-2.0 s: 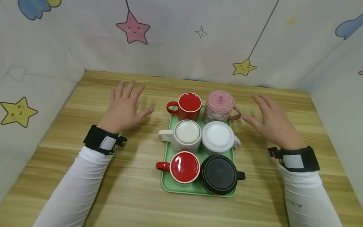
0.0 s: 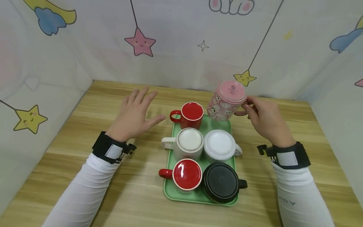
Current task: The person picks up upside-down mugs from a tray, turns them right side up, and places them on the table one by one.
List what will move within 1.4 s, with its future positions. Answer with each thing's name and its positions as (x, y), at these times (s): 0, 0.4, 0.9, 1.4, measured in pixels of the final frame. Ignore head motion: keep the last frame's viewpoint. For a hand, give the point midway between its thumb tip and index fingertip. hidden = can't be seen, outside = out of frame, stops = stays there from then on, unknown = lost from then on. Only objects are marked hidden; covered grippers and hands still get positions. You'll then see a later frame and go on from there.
pink patterned mug: (227, 101) (224, 92) (219, 78) (221, 72)
left hand: (158, 104) (170, 103) (183, 103) (199, 104)
right hand: (237, 103) (235, 97) (227, 94) (223, 95)

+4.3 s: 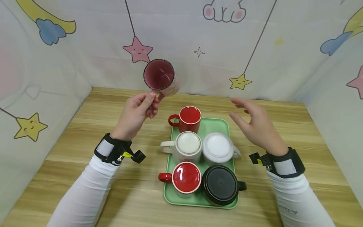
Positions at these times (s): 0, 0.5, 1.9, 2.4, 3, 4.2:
pink patterned mug: (161, 78) (154, 85) (141, 96) stops
left hand: (153, 100) (145, 101) (130, 102) (131, 101) (129, 98) (150, 106)
right hand: (227, 108) (234, 114) (242, 121) (241, 122) (239, 127) (232, 142)

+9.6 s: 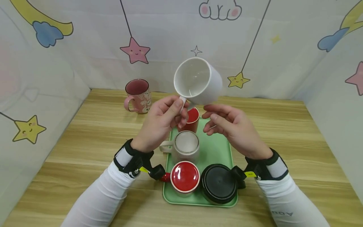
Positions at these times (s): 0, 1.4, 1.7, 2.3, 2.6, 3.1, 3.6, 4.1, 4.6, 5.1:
smooth white mug: (198, 81) (168, 88) (169, 93) (168, 99) stops
left hand: (182, 106) (159, 99) (159, 102) (159, 106) (158, 107) (158, 107) (158, 107) (155, 106) (155, 112) (163, 122)
right hand: (204, 113) (234, 117) (232, 121) (232, 123) (233, 126) (232, 127) (231, 128) (232, 135) (231, 158) (229, 176)

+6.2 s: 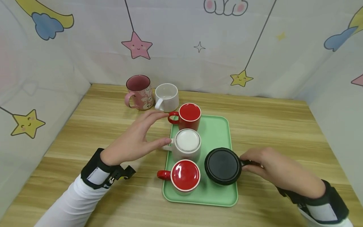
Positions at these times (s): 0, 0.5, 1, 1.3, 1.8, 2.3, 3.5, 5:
black mug: (223, 166) (227, 142) (222, 115) (219, 99) (214, 80) (211, 78) (193, 74) (193, 90)
left hand: (167, 127) (171, 124) (174, 113) (177, 105) (192, 105) (198, 105) (180, 96) (176, 99)
right hand: (234, 167) (241, 146) (235, 124) (231, 113) (218, 102) (209, 102) (217, 104) (239, 120)

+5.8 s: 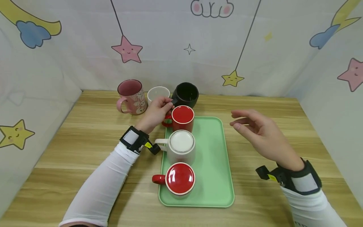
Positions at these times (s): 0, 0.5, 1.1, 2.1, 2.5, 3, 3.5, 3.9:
left hand: (170, 103) (170, 107) (171, 107) (166, 115) (165, 119) (166, 127) (166, 122) (168, 119)
right hand: (229, 120) (228, 121) (227, 122) (226, 135) (227, 136) (226, 138) (226, 138) (219, 134)

